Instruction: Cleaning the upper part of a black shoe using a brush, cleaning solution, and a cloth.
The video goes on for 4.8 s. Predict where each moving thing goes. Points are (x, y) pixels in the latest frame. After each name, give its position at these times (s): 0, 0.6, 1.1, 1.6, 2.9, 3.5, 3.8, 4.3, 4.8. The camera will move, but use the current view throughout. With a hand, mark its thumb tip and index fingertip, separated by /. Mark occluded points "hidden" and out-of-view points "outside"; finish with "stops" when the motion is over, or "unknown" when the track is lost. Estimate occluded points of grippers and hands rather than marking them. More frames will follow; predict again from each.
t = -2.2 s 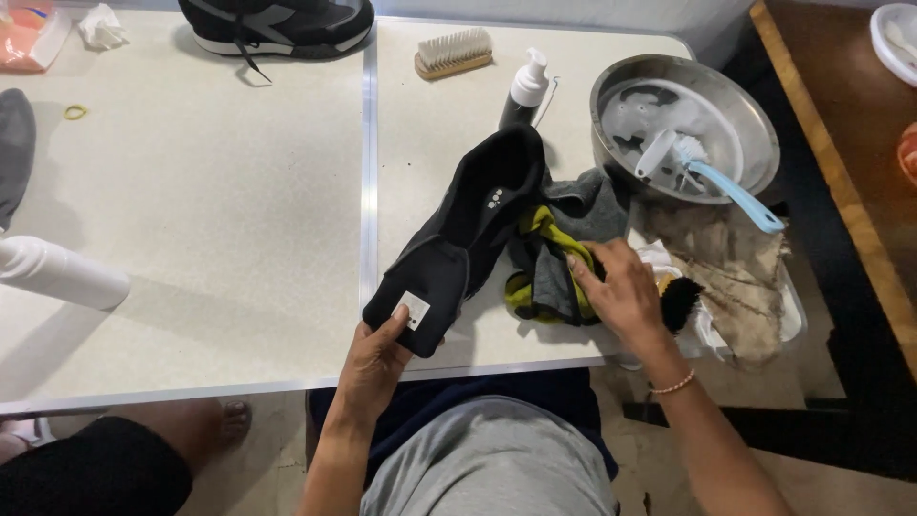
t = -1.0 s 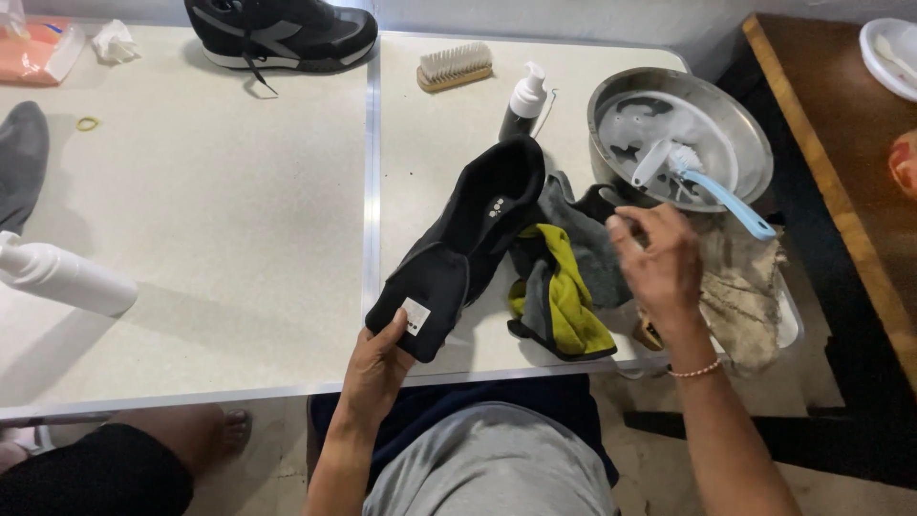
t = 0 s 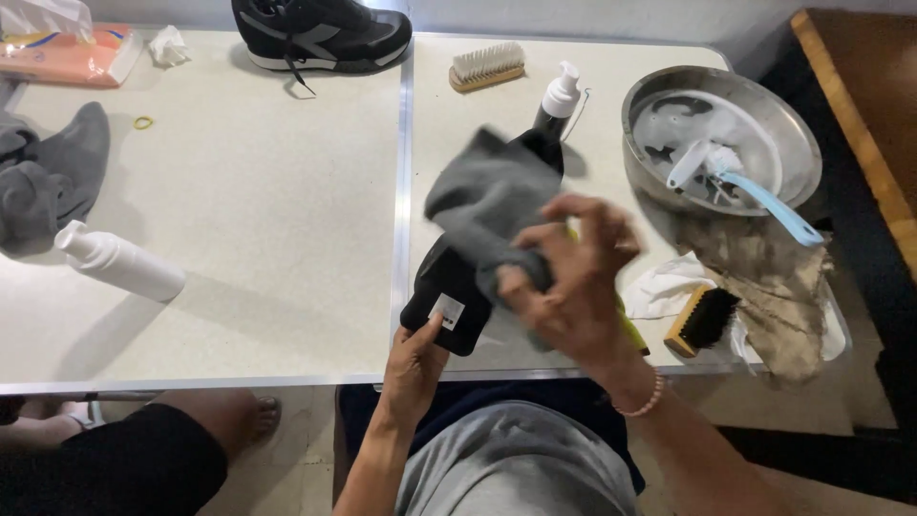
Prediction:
black unlaced shoe: (456, 280) (506, 211) (501, 223) (496, 209) (495, 231) (492, 238) (491, 235) (491, 237) (491, 230)
plain grey cloth: (494, 208) (439, 281) (423, 328) (469, 238) (498, 370) (506, 369) (508, 365) (449, 370) (445, 372)
left hand: (437, 312)/(453, 280) (409, 308)/(462, 270) (389, 307)/(458, 264) (410, 284)/(445, 255) (447, 298)/(448, 285) (479, 344)/(464, 315) (464, 358)/(436, 327) (389, 292)/(386, 271) (369, 321)/(368, 298)
right hand: (511, 271)/(526, 250) (429, 305)/(443, 295) (423, 389)/(438, 350) (473, 254)/(480, 203) (525, 328)/(501, 334) (492, 309)/(480, 319) (499, 306)/(493, 307) (490, 372)/(511, 321) (516, 376)/(512, 363)

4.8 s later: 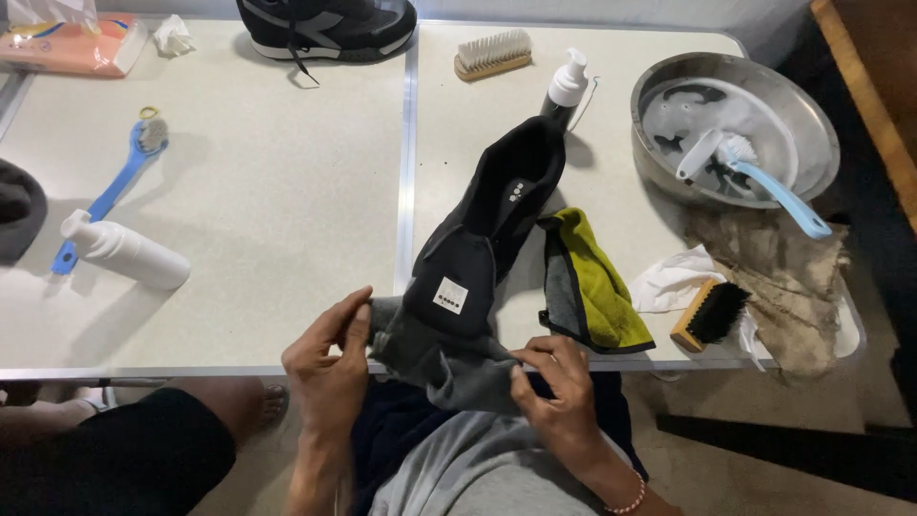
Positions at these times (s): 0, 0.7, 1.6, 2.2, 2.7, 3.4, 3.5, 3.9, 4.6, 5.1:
black unlaced shoe: (484, 226) (484, 226) (484, 226) (489, 192) (494, 188) (493, 189) (492, 190) (489, 187) (492, 191) (486, 231)
plain grey cloth: (444, 365) (459, 353) (469, 293) (484, 299) (488, 283) (483, 281) (480, 278) (483, 272) (486, 278) (491, 291)
left hand: (366, 314)/(366, 291) (395, 290)/(401, 257) (437, 263)/(395, 227) (481, 313)/(461, 315) (470, 295)/(464, 295) (491, 306)/(457, 276) (486, 289)/(460, 270) (477, 281)/(461, 272) (482, 293)/(473, 275) (476, 293)/(474, 285)
right hand: (516, 369)/(513, 357) (491, 415)/(525, 331) (531, 305)/(532, 293) (500, 302)/(516, 299) (483, 298)/(479, 312) (499, 293)/(511, 272) (486, 273)/(505, 265) (488, 289)/(508, 275) (501, 291)/(498, 305) (516, 287)/(518, 296)

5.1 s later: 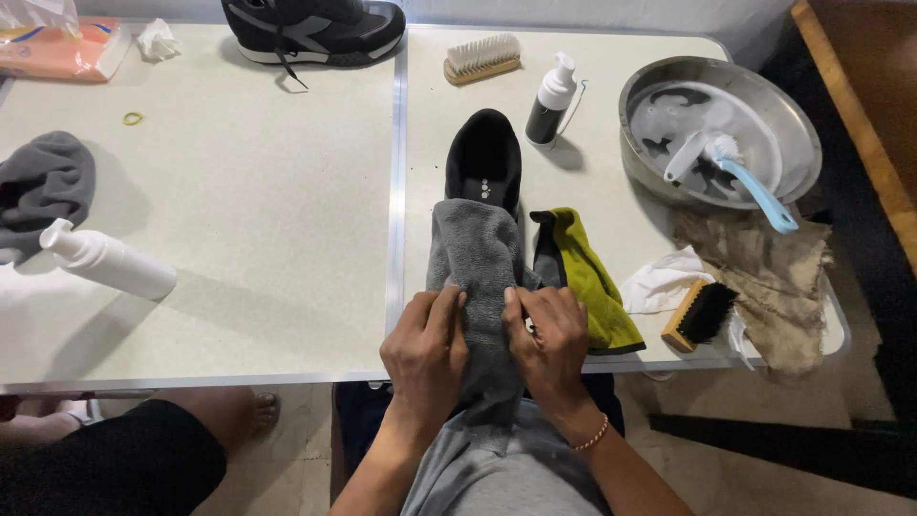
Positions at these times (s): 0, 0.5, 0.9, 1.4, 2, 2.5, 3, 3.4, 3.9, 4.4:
plain grey cloth: (480, 294) (484, 367) (524, 440) (321, 174) (616, 273) (609, 286) stops
yellow and grey cloth: (583, 280) (583, 280) (583, 280) (571, 265) (707, 330) (559, 341) (531, 350) (505, 401) (466, 316) (461, 313)
left hand: (465, 296)/(463, 288) (565, 451)/(562, 431) (529, 467)/(510, 383) (342, 178)/(303, 138) (643, 290)/(598, 217) (556, 360)/(544, 316) (424, 383)/(430, 342) (352, 430)/(344, 427) (344, 285)/(335, 209) (430, 327)/(395, 291)
right hand: (505, 289)/(508, 298) (523, 392)/(507, 379) (550, 457)/(512, 418) (573, 291)/(580, 281) (769, 353)/(744, 350) (615, 352)/(608, 383) (685, 333)/(659, 325) (689, 346)/(646, 338) (606, 289)/(581, 294) (517, 332)/(516, 312)

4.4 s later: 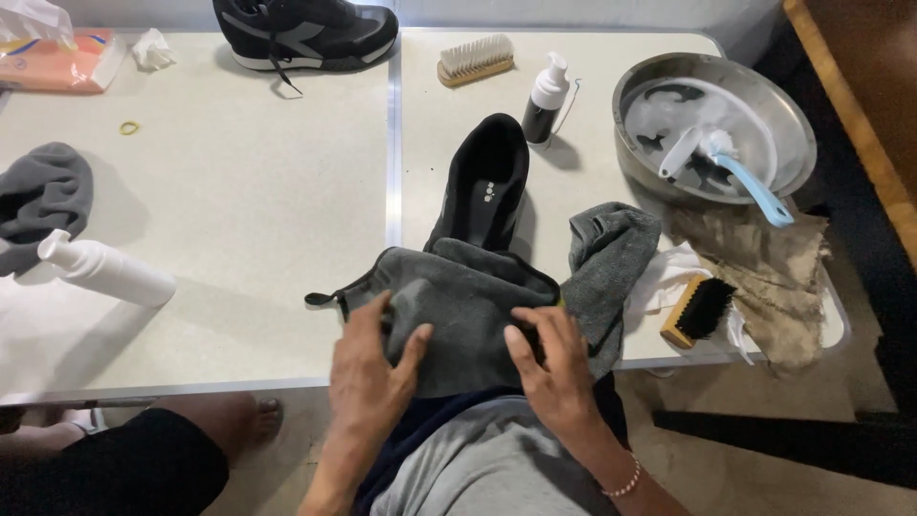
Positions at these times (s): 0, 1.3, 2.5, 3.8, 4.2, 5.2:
black unlaced shoe: (481, 198) (472, 214) (464, 201) (453, 207) (448, 197) (464, 223)
yellow and grey cloth: (456, 315) (475, 305) (464, 285) (479, 294) (484, 318) (463, 355)
left hand: (426, 329)/(391, 294) (461, 328)/(459, 324) (421, 332)/(466, 306) (418, 314)/(454, 294) (444, 305)/(472, 280) (449, 300)/(445, 330)
right hand: (513, 332)/(512, 312) (483, 328)/(488, 317) (450, 296)/(464, 254) (465, 308)/(470, 289) (475, 261)/(476, 246) (463, 384)/(470, 339)

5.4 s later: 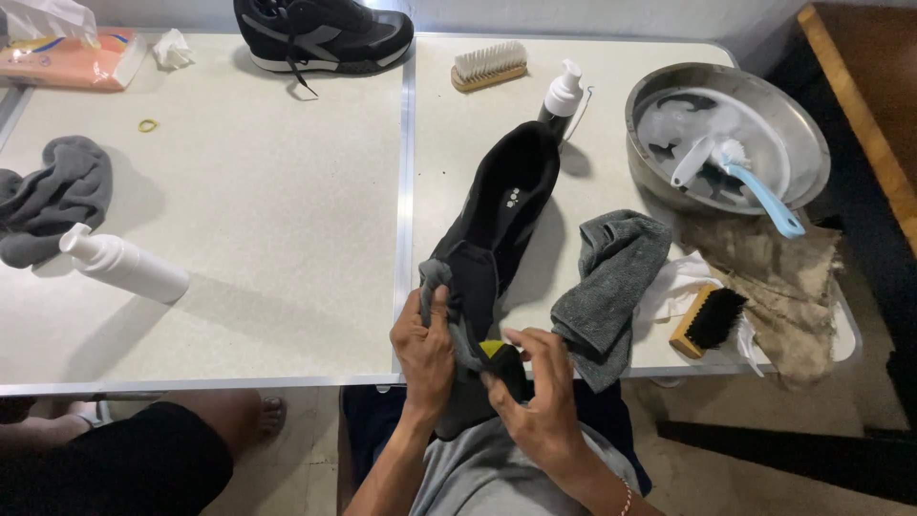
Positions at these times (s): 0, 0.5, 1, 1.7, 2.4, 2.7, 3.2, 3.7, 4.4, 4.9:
black unlaced shoe: (493, 226) (501, 208) (502, 210) (500, 212) (495, 211) (497, 213) (493, 211) (494, 215) (500, 235) (482, 228)
yellow and grey cloth: (473, 351) (479, 332) (484, 323) (492, 311) (492, 316) (493, 318) (492, 315) (501, 320) (654, 378) (561, 248)
left hand: (442, 290)/(446, 318) (451, 296)/(454, 295) (476, 307)/(475, 297) (477, 302)/(469, 325) (471, 320)/(482, 321) (471, 310)/(476, 329) (472, 319)/(472, 341) (476, 342)/(464, 346) (460, 257)/(505, 295) (532, 194)/(523, 166)
right hand: (490, 375)/(504, 334) (535, 311)/(544, 288) (508, 329)/(509, 309) (529, 296)/(519, 317) (508, 321)/(501, 329) (516, 310)/(524, 339) (529, 319)/(540, 350) (548, 341)/(541, 363) (681, 385)/(682, 366) (590, 259)/(574, 253)

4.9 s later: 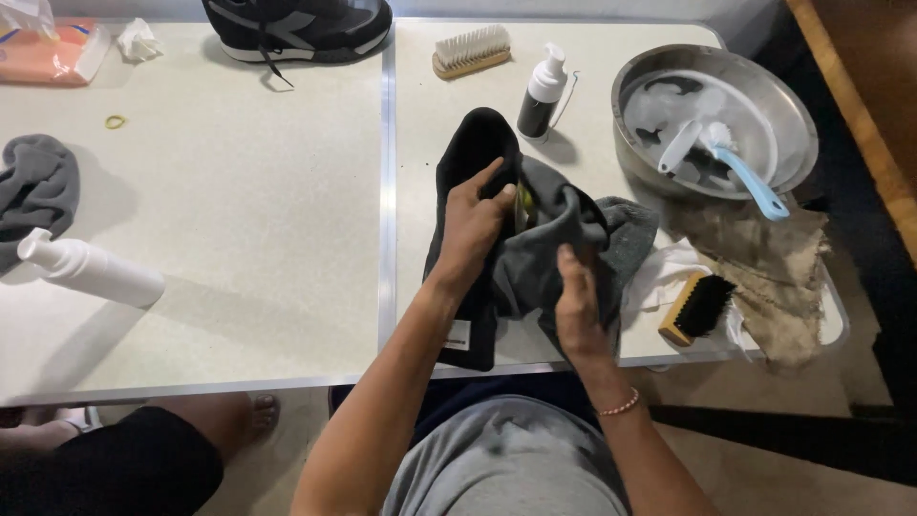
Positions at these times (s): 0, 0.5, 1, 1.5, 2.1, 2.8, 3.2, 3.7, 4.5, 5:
black unlaced shoe: (466, 222) (442, 233) (454, 279) (440, 193) (462, 267) (454, 268) (459, 190) (433, 193) (403, 193) (430, 198)
yellow and grey cloth: (547, 241) (488, 157) (433, 128) (464, 268) (445, 156) (468, 225) (472, 279) (466, 280) (475, 245) (495, 234)
left hand: (515, 186)/(506, 158) (421, 147)/(475, 184) (381, 188)/(433, 171) (358, 181)/(426, 177) (428, 212)/(444, 204) (434, 222)/(430, 213) (461, 225)/(459, 215) (470, 220)/(468, 210) (465, 253)/(454, 228) (421, 193)/(458, 204)
right hand: (577, 252)/(561, 245) (441, 182)/(476, 180) (426, 167)/(441, 168) (461, 334)/(478, 326) (452, 118)/(460, 136) (490, 199)/(512, 196) (503, 290)/(519, 304) (482, 344)/(520, 320) (495, 287)/(520, 273) (484, 292)/(490, 302)

